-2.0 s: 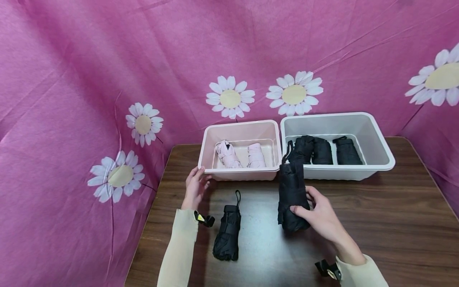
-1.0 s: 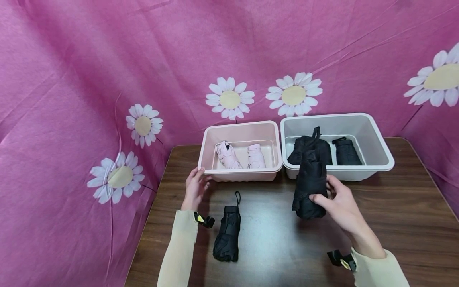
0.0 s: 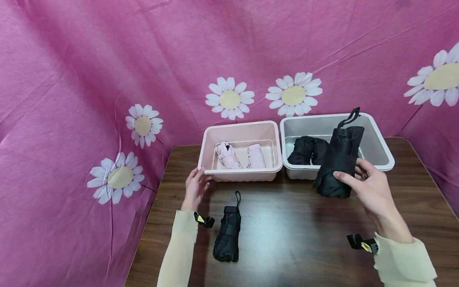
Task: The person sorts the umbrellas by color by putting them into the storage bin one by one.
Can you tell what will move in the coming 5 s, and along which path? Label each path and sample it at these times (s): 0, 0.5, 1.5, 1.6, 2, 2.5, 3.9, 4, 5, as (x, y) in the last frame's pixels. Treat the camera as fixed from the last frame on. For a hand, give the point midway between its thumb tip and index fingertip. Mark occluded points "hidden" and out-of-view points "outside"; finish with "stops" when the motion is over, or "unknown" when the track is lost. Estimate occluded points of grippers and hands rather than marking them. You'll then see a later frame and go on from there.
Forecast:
black folded umbrella in sleeve: (340, 163) (357, 151) (365, 135) (365, 134) (361, 134) (357, 135) (339, 149) stops
right hand: (348, 167) (365, 156) (373, 139) (373, 138) (370, 137) (369, 136) (349, 139) (342, 142) (260, 204)

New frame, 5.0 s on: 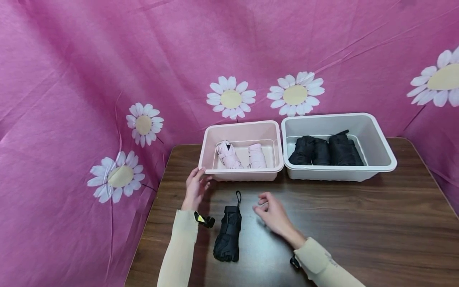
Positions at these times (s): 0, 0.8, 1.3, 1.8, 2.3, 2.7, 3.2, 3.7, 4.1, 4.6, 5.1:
black folded umbrella with wrist loop: (228, 234) (227, 233) (228, 234) (230, 235) (230, 235) (230, 230) (232, 224) (235, 215) (244, 206) (263, 191) (288, 172)
right hand: (260, 204) (229, 226) (232, 230) (236, 233) (236, 234) (236, 228) (240, 222) (244, 216) (253, 206) (274, 193) (301, 176)

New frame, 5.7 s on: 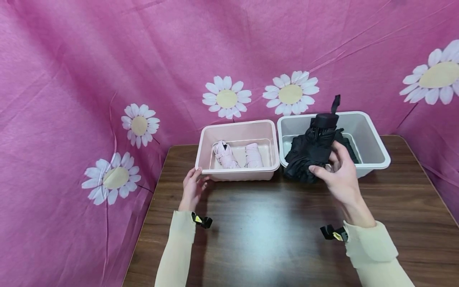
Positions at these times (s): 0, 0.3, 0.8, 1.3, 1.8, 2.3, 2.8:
black folded umbrella with wrist loop: (315, 149) (329, 141) (334, 135) (326, 135) (318, 137) (307, 139) (296, 148)
right hand: (326, 153) (337, 144) (340, 139) (336, 137) (332, 138) (326, 139) (336, 147)

